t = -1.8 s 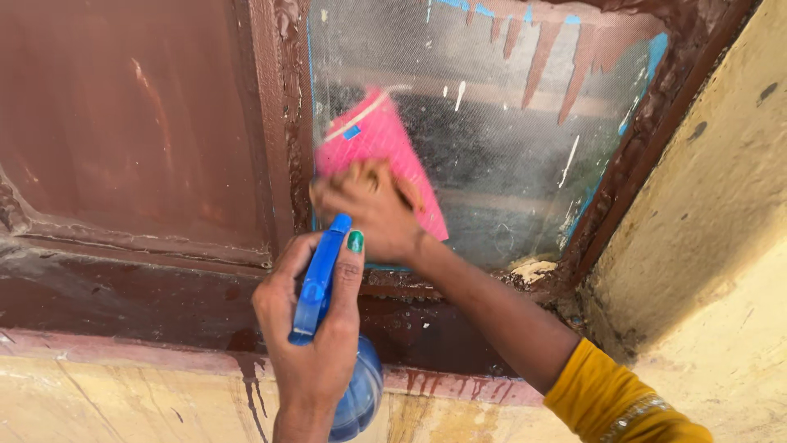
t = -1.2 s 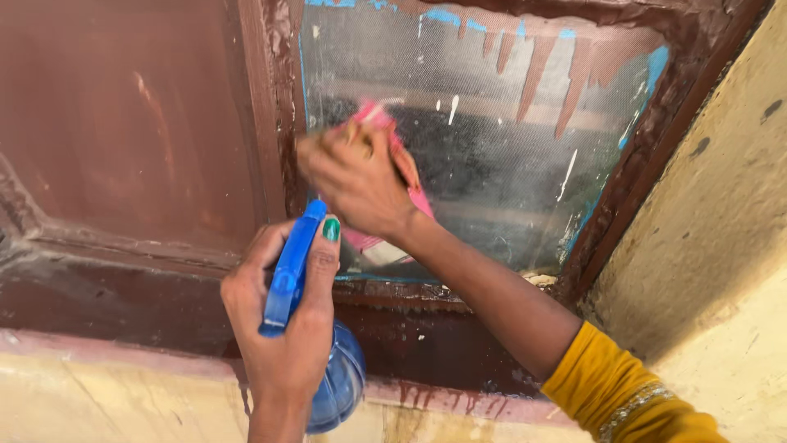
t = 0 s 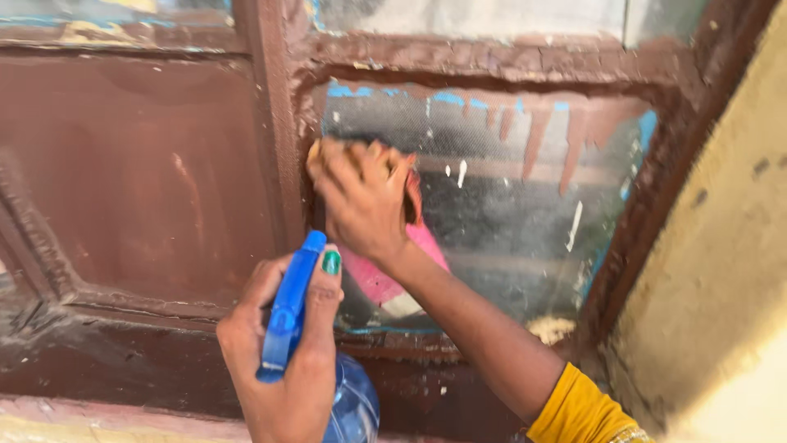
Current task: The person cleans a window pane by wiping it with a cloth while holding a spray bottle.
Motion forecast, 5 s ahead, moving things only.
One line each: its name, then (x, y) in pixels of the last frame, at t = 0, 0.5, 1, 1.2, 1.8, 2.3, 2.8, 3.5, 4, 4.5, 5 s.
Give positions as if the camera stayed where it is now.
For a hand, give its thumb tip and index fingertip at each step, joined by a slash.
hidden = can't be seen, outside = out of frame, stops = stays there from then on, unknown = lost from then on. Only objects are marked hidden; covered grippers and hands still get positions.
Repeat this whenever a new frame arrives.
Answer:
blue spray bottle: (314, 357) (213, 342) (222, 330) (234, 321) (265, 320) (309, 317) (301, 325) (325, 349) (362, 330) (400, 325) (419, 345)
orange cloth: (365, 177) (356, 129) (370, 144) (386, 119) (437, 123) (380, 157) (357, 137) (428, 137) (455, 205) (474, 234) (503, 195)
left hand: (329, 268)/(324, 261) (242, 267)/(244, 251) (250, 261)/(256, 251) (260, 260)/(267, 251) (287, 254)/(291, 248) (332, 246)/(333, 248) (322, 256)/(321, 250) (357, 278)/(355, 266) (393, 266)/(392, 255) (427, 260)/(424, 251) (442, 280)/(440, 271)
right hand: (330, 198)/(316, 163) (325, 159)/(306, 130) (346, 188)/(321, 169) (362, 154)/(338, 128) (419, 161)/(395, 130) (350, 184)/(332, 158) (325, 173)/(300, 142) (404, 171)/(374, 149) (434, 237)/(411, 222) (434, 259)/(421, 237) (477, 211)/(463, 189)

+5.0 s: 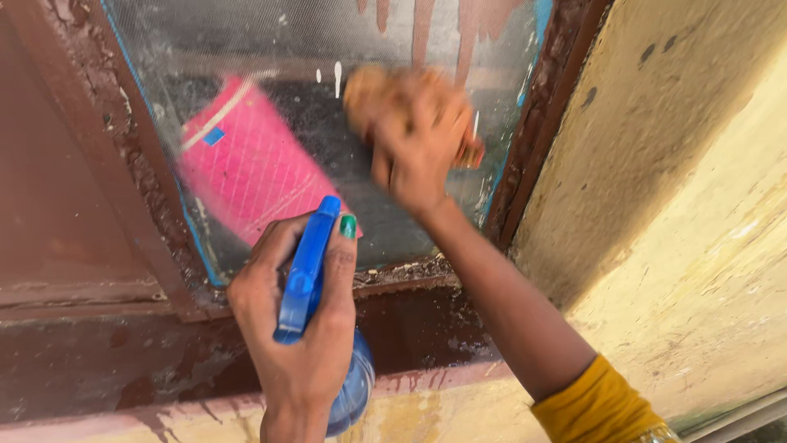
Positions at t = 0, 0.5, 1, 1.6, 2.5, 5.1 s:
blue spray bottle: (320, 325) (354, 328) (385, 315) (413, 305) (442, 291) (406, 299)
orange cloth: (408, 111) (462, 48) (480, 60) (500, 61) (486, 151) (462, 140)
left hand: (339, 232)/(336, 221) (373, 236)/(367, 226) (408, 231)/(405, 230) (435, 220)/(431, 220) (471, 219)/(465, 213) (433, 216)/(431, 219)
right hand: (380, 135)/(358, 108) (426, 59)/(411, 26) (444, 74)/(443, 55) (462, 95)/(451, 69) (456, 159)/(457, 138) (438, 151)/(428, 129)

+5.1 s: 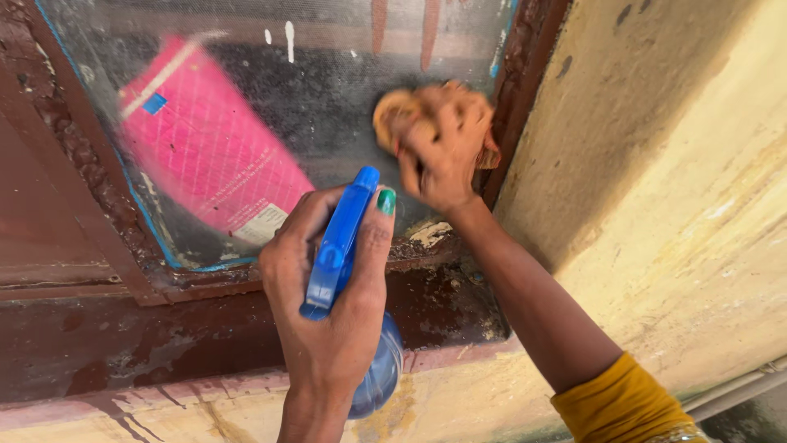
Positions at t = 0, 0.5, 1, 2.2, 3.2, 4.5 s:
blue spray bottle: (348, 303) (356, 300) (329, 299) (161, 350) (31, 411) outside
orange cloth: (433, 123) (475, 64) (474, 25) outside (192, 82) outside
left hand: (382, 207)/(381, 211) (398, 210)/(398, 207) (369, 195)/(368, 197) (190, 212)/(190, 211) (63, 259)/(67, 246) outside
right hand: (408, 135)/(395, 109) (447, 74)/(453, 36) (429, 7)/outside outside (138, 131)/(106, 96) outside

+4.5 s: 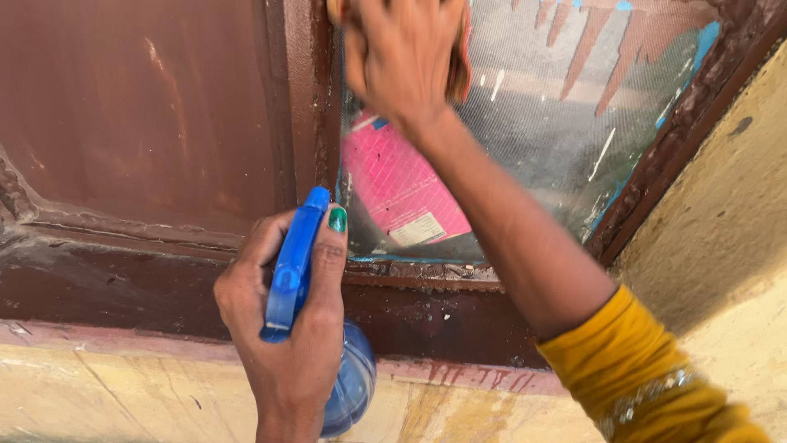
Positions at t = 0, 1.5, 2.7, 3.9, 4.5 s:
blue spray bottle: (310, 320) (398, 312) (483, 298) (532, 299) (557, 298)
orange cloth: (403, 32) (442, 167) (514, 167) (576, 172) (607, 169)
left hand: (332, 224)/(326, 221) (430, 239)/(426, 231) (521, 236)/(516, 227) (569, 240)/(563, 234) (603, 243)/(597, 237)
right hand: (356, 22)/(356, 4) (400, 192)/(387, 172) (499, 183)/(479, 166) (540, 185)/(540, 174) (578, 172)/(579, 159)

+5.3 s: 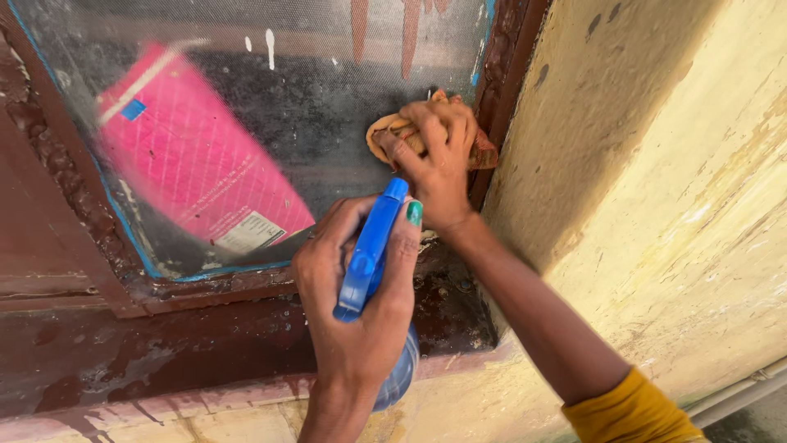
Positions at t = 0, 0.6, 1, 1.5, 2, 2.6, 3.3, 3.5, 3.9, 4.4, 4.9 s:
blue spray bottle: (366, 302) (337, 311) (290, 324) (221, 350) (153, 345) (30, 421) outside outside outside outside outside
orange cloth: (428, 133) (389, 165) (409, 32) outside (288, 23) (198, 56) outside outside (127, 148) (136, 164) (120, 108)
left hand: (410, 221)/(405, 210) (372, 223)/(368, 216) (319, 230)/(317, 223) (254, 245)/(254, 234) (183, 240)/(181, 224) (73, 291)/(69, 270) outside outside outside outside outside
right hand: (393, 160)/(383, 137) (351, 191)/(349, 176) (380, 37)/(369, 4) outside (245, 60)/(210, 23) (150, 97)/(103, 54) (29, 41)/outside outside (85, 191)/(31, 157) (108, 204)/(45, 154) (88, 147)/(20, 102)

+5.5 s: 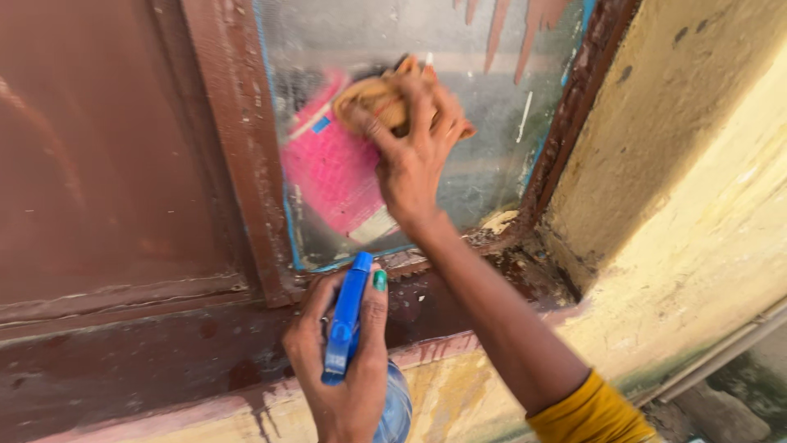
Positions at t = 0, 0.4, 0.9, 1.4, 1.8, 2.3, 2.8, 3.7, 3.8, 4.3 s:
blue spray bottle: (357, 359) (400, 312) (434, 286) (458, 266) (474, 266) (497, 251) (504, 247) (521, 202) (527, 197) (538, 184)
orange cloth: (396, 105) (420, 154) (433, 197) (467, 155) (525, 95) (498, 174) (497, 193) (505, 100) (520, 68) (514, 114)
left hand: (376, 286)/(369, 267) (416, 253)/(408, 237) (450, 230)/(442, 219) (473, 216)/(465, 209) (489, 220)/(482, 214) (517, 211)/(510, 205) (527, 208)/(520, 201) (543, 148)/(519, 155) (548, 147)/(519, 152) (568, 136)/(547, 128)
right hand: (371, 139)/(352, 123) (411, 194)/(382, 182) (417, 232)/(404, 216) (445, 179)/(441, 168) (500, 115)/(499, 93) (483, 191)/(487, 185) (479, 206)/(482, 199) (479, 122)/(478, 109) (491, 98)/(487, 80) (495, 129)/(497, 109)

